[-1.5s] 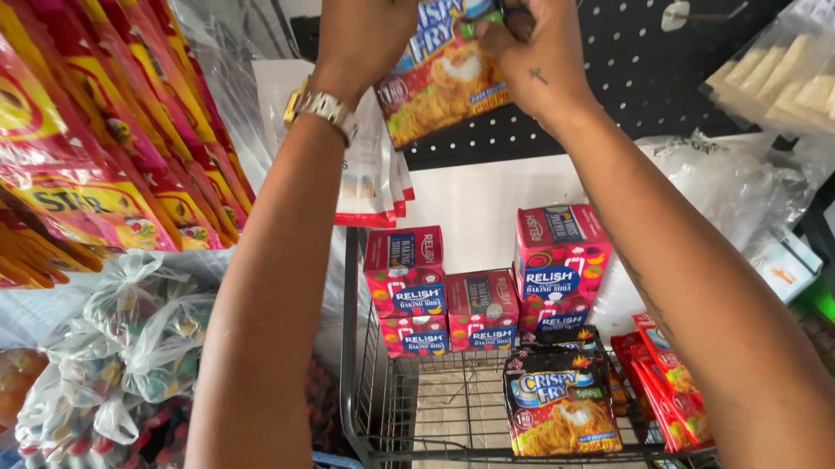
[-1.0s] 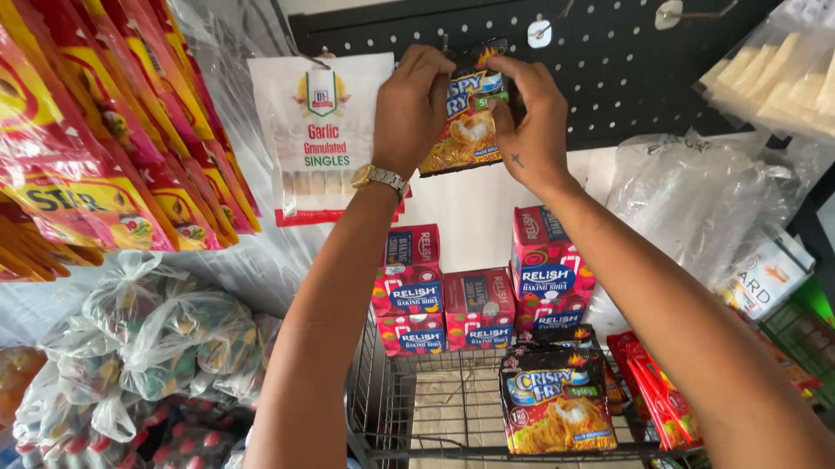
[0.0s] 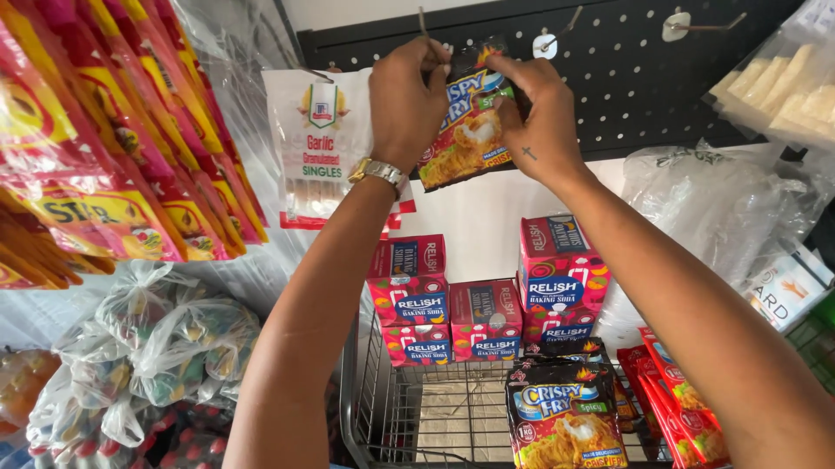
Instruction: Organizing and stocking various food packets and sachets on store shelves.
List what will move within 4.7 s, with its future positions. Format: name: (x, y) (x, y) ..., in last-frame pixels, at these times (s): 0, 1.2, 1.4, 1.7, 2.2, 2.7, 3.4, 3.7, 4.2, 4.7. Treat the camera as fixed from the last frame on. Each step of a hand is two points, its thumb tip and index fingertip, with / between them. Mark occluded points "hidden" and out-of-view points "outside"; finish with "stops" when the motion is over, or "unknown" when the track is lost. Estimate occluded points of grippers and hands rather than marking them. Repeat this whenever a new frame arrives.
black Crispy Fry Spicy packet: (467, 120) (472, 115) (473, 117) (471, 115) (474, 115) (474, 114) (450, 164) stops
left hand: (441, 67)/(443, 59) (463, 67)/(456, 54) (464, 78)/(459, 59) (461, 78)/(461, 57) (467, 60)/(462, 56) (465, 73)/(464, 64) outside outside outside (524, 380)/(519, 372)
right hand: (501, 100)/(490, 58) (512, 116)/(509, 64) (499, 135)/(507, 80) (506, 134)/(511, 83) (525, 120)/(523, 77) (522, 128)/(519, 88) (531, 111)/(542, 101) outside/(413, 444) outside (549, 373)/(550, 356)

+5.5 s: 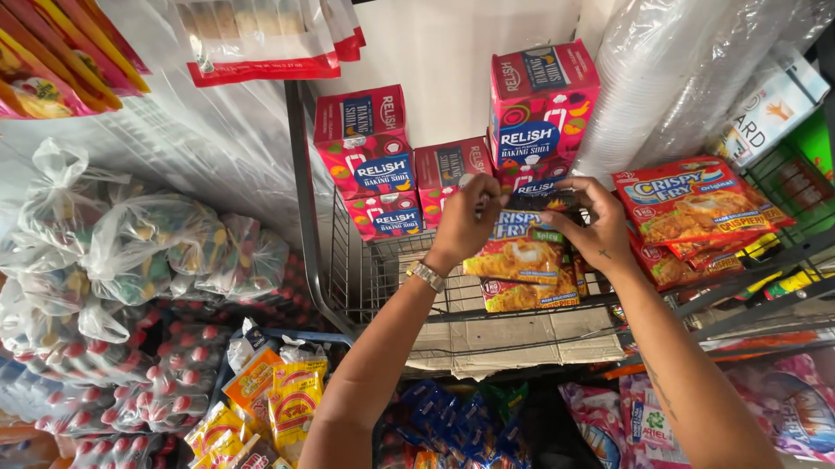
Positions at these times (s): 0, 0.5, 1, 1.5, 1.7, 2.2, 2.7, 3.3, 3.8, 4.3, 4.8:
black Crispy Fry Spicy packet: (519, 242) (522, 208) (521, 206) (481, 35) outside outside outside outside outside outside outside
black Crispy Fry Spicy packet: (530, 292) (530, 292) (530, 292) (530, 292) (530, 292) (530, 292) (530, 292) (530, 292) (530, 292) (530, 292) (531, 255)
left hand: (506, 205)/(498, 200) (496, 186)/(502, 190) (482, 168)/(492, 174) (408, 44)/(368, 2) outside outside outside outside outside (499, 218)/(498, 215) (503, 233)/(510, 208)
right hand: (544, 214)/(554, 195) (557, 215)/(553, 198) (545, 218)/(542, 199) (529, 25)/outside outside outside outside outside outside (533, 196)/(530, 181) (533, 237)/(535, 213)

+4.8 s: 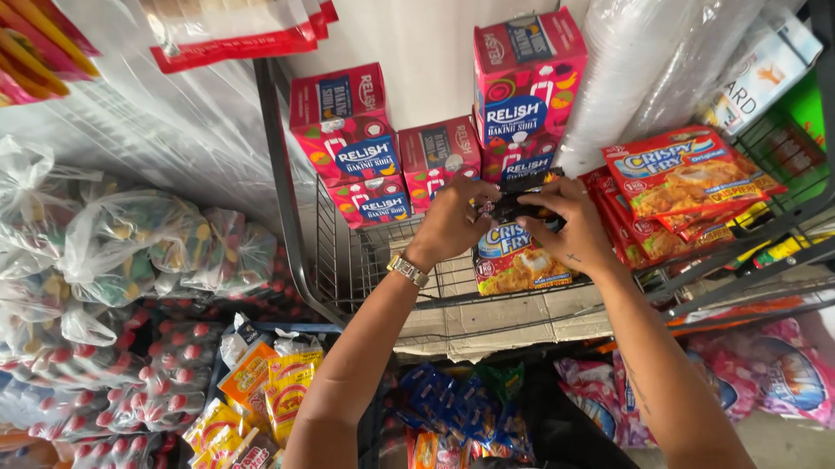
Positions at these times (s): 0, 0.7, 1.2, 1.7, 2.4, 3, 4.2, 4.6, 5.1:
black Crispy Fry Spicy packet: (519, 250) (514, 228) (524, 209) (497, 170) (424, 105) outside outside outside outside
left hand: (490, 225)/(496, 199) (497, 210)/(492, 212) (514, 246)/(512, 221) (491, 196)/(490, 190) (397, 73)/(386, 62) outside outside outside outside
right hand: (521, 227)/(521, 203) (542, 233)/(552, 187) (548, 226)/(549, 200) (542, 196)/(544, 177) (422, 61)/outside outside outside outside outside

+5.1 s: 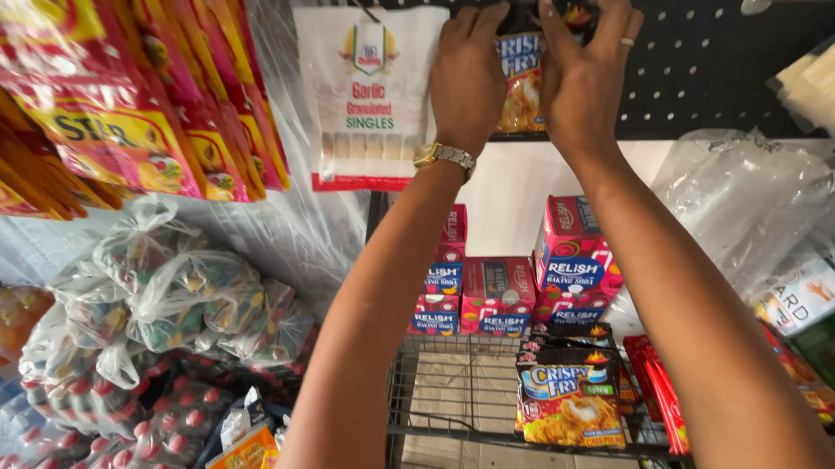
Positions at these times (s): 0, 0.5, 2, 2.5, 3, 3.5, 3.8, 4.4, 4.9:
black Crispy Fry Spicy packet: (532, 73) (517, 146) (517, 146) (517, 146) (517, 146) (517, 146) (517, 146) (517, 146) hidden
black Crispy Fry Spicy packet: (570, 399) (570, 399) (595, 418) (582, 382) (620, 360) (620, 348) (613, 333) (561, 181) (547, 79)
left hand: (487, 47)/(500, 7) (523, 189)/(548, 164) (585, 387)/(580, 382) (551, 332)/(556, 330) (587, 386)/(582, 372) (577, 346)/(580, 353) (564, 326)/(571, 287) (529, 161)/(548, 122) (515, 42)/outside
right hand: (554, 44)/(541, 9) (581, 170)/(565, 138) (616, 383)/(610, 380) (607, 410)/(604, 402) (624, 402)/(625, 363) (644, 365)/(651, 337) (642, 313)/(685, 295) (601, 139)/(600, 122) (587, 30)/outside

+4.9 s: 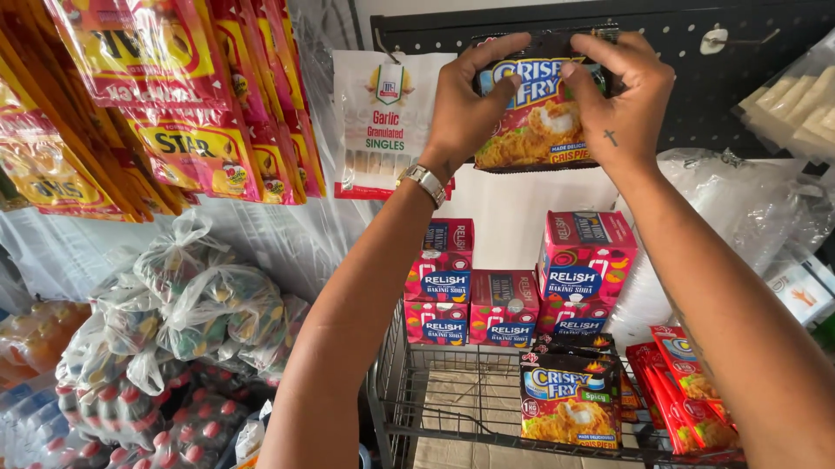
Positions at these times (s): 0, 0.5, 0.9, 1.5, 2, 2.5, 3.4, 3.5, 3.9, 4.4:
left hand: (516, 78)/(525, 38) (518, 76)/(522, 40) (518, 59)/(520, 38) (519, 76)/(517, 43) (515, 62)/(496, 30) (498, 55)/(498, 46) (543, 224)/(540, 193) (559, 282)/(567, 270) (555, 372)/(558, 372) (561, 368)/(556, 368)
right hand: (572, 70)/(575, 47) (567, 68)/(569, 51) (567, 67)/(569, 52) (561, 79)/(566, 57) (558, 52)/(556, 46) (557, 64)/(544, 47) unknown

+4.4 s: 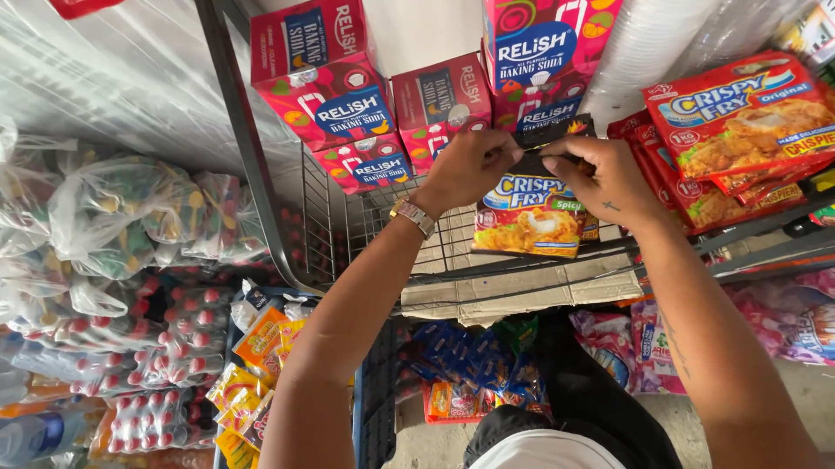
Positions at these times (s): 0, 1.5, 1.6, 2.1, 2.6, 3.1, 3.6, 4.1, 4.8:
black Crispy Fry Spicy packet: hidden (520, 264) (520, 264) (520, 264) (520, 264) (520, 264) (520, 264) (520, 264) (540, 207)
left hand: (520, 158)/(515, 157) outside outside unknown
right hand: (546, 165)/(543, 155) outside outside unknown

